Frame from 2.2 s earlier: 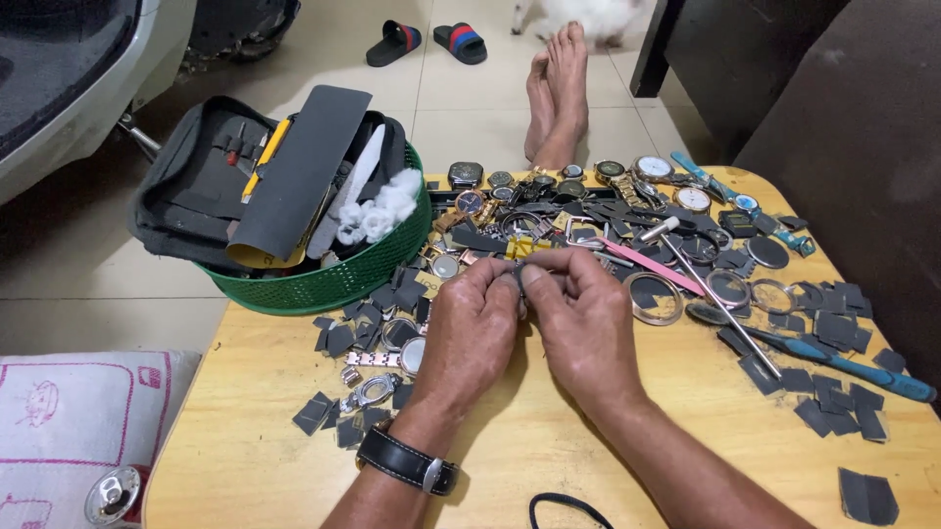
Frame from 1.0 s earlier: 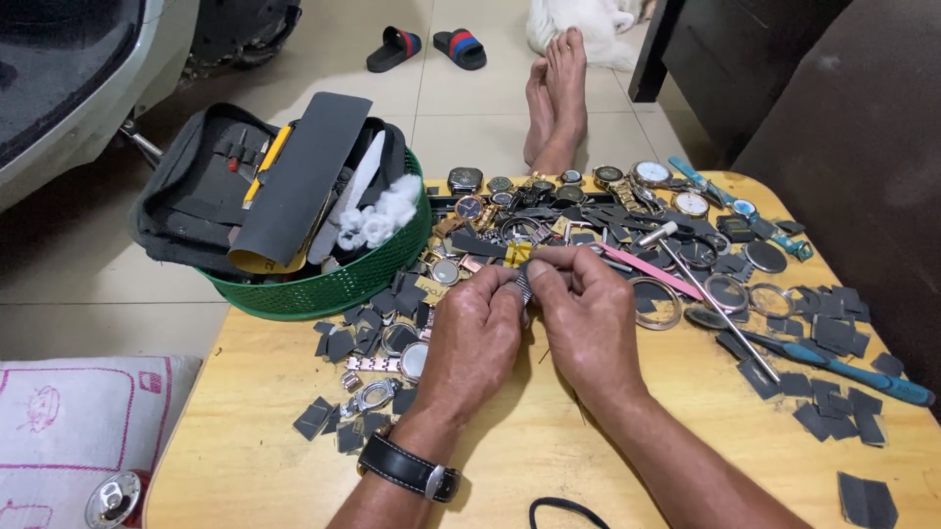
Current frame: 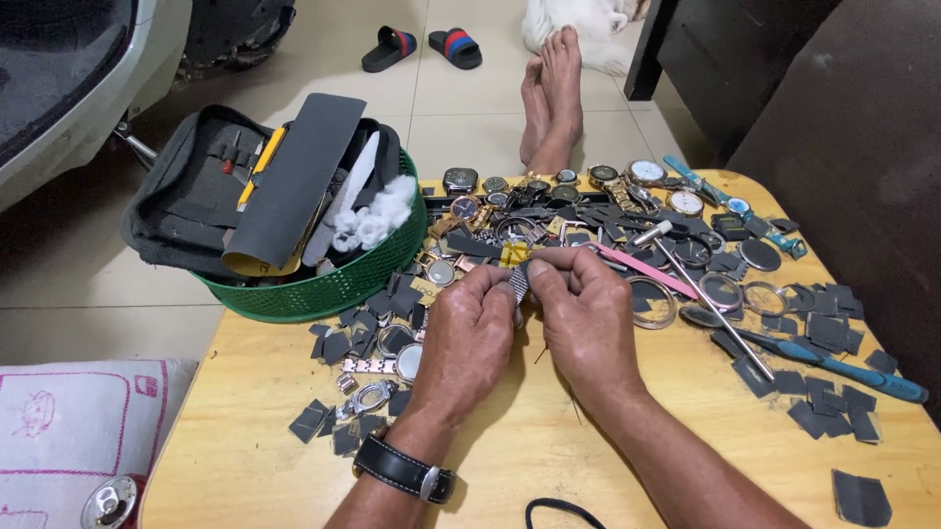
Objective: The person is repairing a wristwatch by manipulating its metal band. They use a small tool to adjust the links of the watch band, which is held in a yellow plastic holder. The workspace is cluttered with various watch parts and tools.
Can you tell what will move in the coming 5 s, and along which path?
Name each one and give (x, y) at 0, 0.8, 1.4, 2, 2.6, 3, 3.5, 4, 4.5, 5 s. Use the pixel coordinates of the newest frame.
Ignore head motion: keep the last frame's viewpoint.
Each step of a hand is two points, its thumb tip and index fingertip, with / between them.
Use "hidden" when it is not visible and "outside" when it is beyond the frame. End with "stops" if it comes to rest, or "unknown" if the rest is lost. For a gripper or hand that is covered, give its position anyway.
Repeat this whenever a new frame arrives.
right hand: (535, 271)/(530, 258) (542, 274)/(532, 260) (534, 277)/(527, 264) (538, 277)/(543, 254) (542, 274)/(546, 251) (539, 275)/(544, 248) (536, 277)/(546, 250) (543, 279)/(550, 257) (532, 282)/(534, 270) (532, 281)/(529, 269)

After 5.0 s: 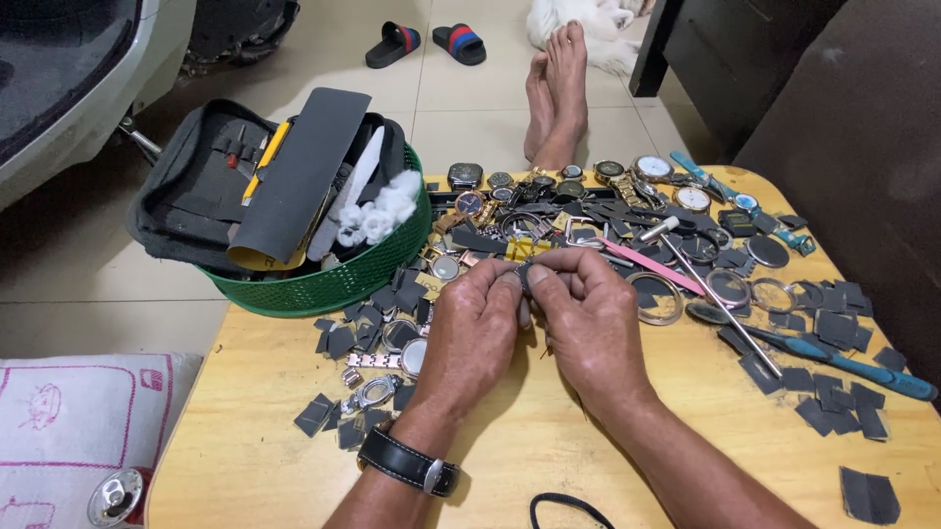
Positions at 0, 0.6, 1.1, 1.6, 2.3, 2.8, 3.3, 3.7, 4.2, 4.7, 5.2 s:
small dark sandpaper piece: (523, 272) (532, 263) (531, 265) (532, 267) (528, 269) (533, 265) (530, 269) (526, 272) (525, 274) (542, 263) (533, 270)
right hand: (536, 276)/(533, 264) (542, 265)/(540, 257) (543, 268)/(541, 259) (546, 271)/(542, 264) (541, 271)/(535, 260) (540, 268)/(541, 256) (544, 272)/(538, 261) (542, 275)/(536, 265) (540, 279)/(534, 268) (555, 261)/(560, 244) (543, 270)/(545, 253)

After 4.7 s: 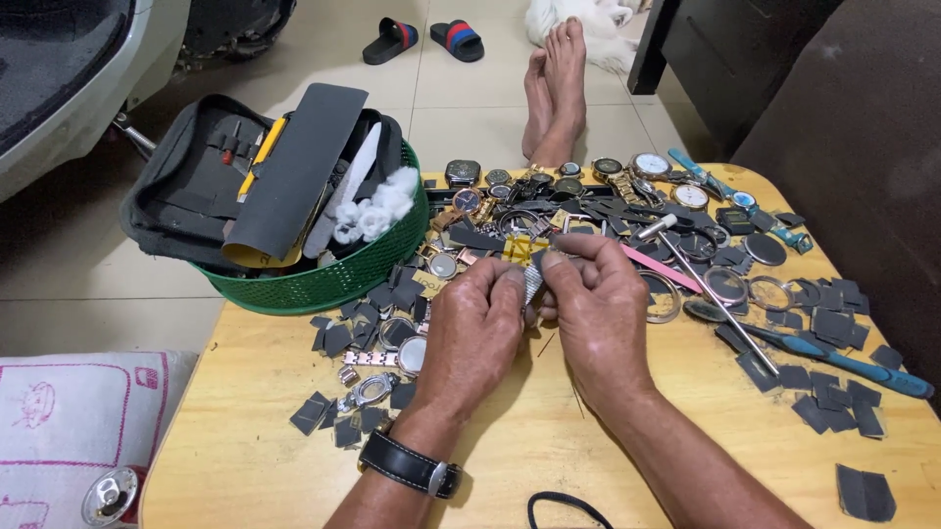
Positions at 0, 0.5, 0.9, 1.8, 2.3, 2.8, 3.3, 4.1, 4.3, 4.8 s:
left hand: (511, 281)/(536, 287) (505, 281)/(530, 290) (509, 281)/(531, 289) (505, 276)/(531, 257) (519, 285)/(538, 267) (517, 289)/(539, 269) (518, 288)/(536, 283) stops
right hand: (552, 258)/(558, 241) (540, 267)/(542, 251) (541, 270)/(546, 250) (529, 264)/(539, 243) (539, 266)/(551, 239) (546, 266)/(553, 240) (547, 256)/(551, 238) (538, 263)/(539, 248) (542, 262)/(550, 246) (541, 264)/(544, 255)

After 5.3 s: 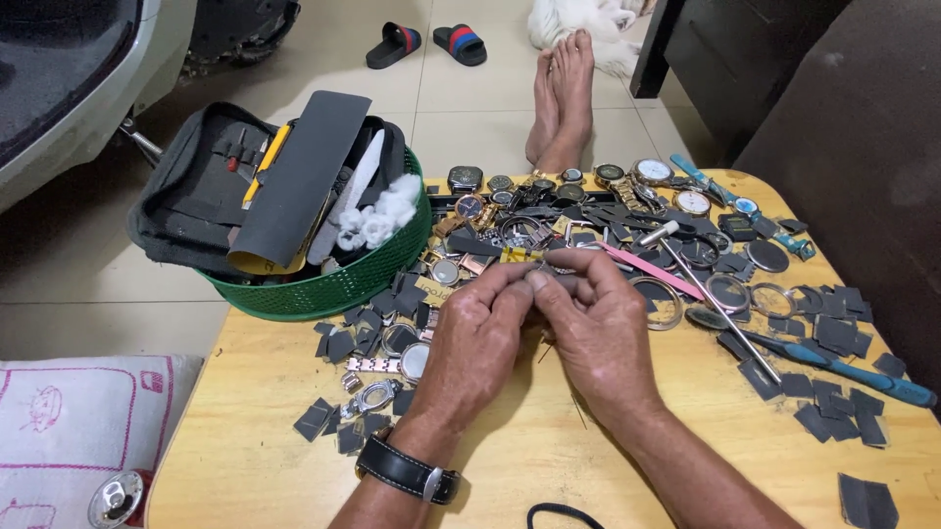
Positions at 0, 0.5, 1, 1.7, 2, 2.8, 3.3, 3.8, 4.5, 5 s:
left hand: (525, 290)/(551, 280) (524, 305)/(531, 272) (537, 303)/(554, 282) (545, 308)/(549, 273) (541, 314)/(540, 280) (510, 313)/(537, 298) (510, 300)/(522, 262) (523, 304)/(527, 260) (522, 311)/(527, 277) (536, 317)/(540, 286)

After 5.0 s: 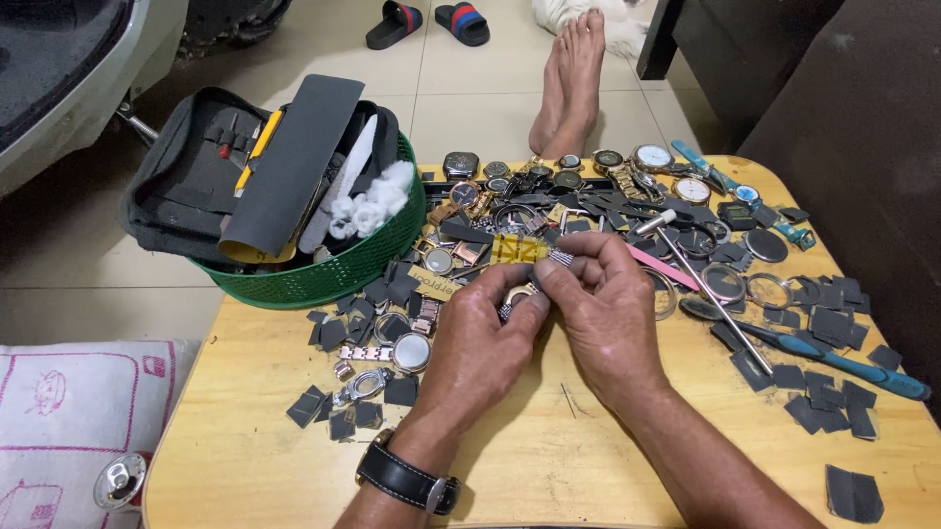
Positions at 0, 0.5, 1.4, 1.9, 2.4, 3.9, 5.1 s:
wristwatch with silver metal link band: (528, 289) (531, 291) (539, 284) (543, 291) (540, 294) (547, 300) (547, 285)
left hand: (534, 308)/(538, 277) (528, 307)/(536, 284) (525, 305)/(537, 300) (524, 300)/(538, 297) (528, 302)/(542, 300) stops
right hand: (537, 266)/(559, 240) (558, 258)/(562, 239) (543, 267)/(563, 237) (563, 265)/(568, 251) (554, 268)/(567, 246) (559, 263)/(575, 242) (552, 275)/(572, 237)

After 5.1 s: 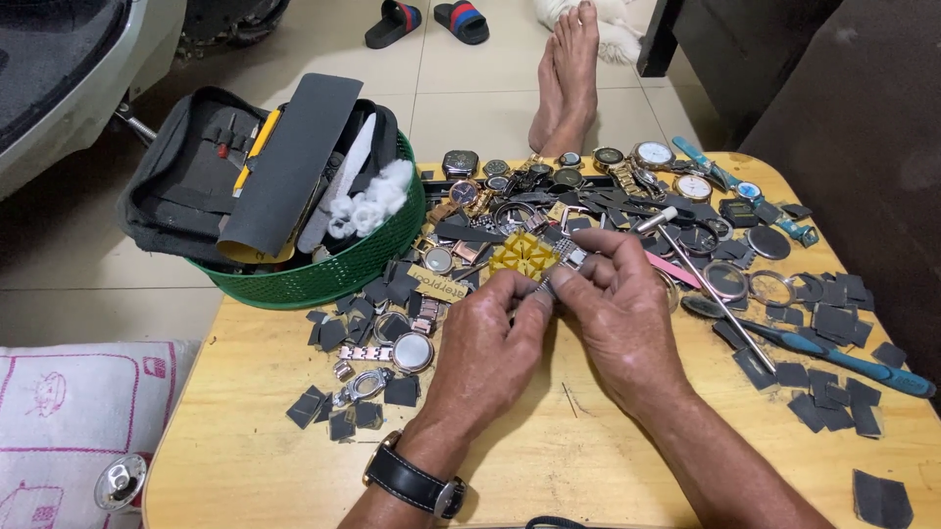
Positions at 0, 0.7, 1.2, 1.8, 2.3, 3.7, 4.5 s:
small dark sandpaper piece: (550, 275) (564, 261) (546, 279) (550, 276) (549, 279) (551, 280) (548, 272)
right hand: (555, 274)/(575, 235) (570, 258)/(578, 240) (550, 275)/(568, 237) (553, 269)/(568, 238) (556, 272)/(569, 235) (558, 273)/(566, 240) (550, 265)/(559, 244)

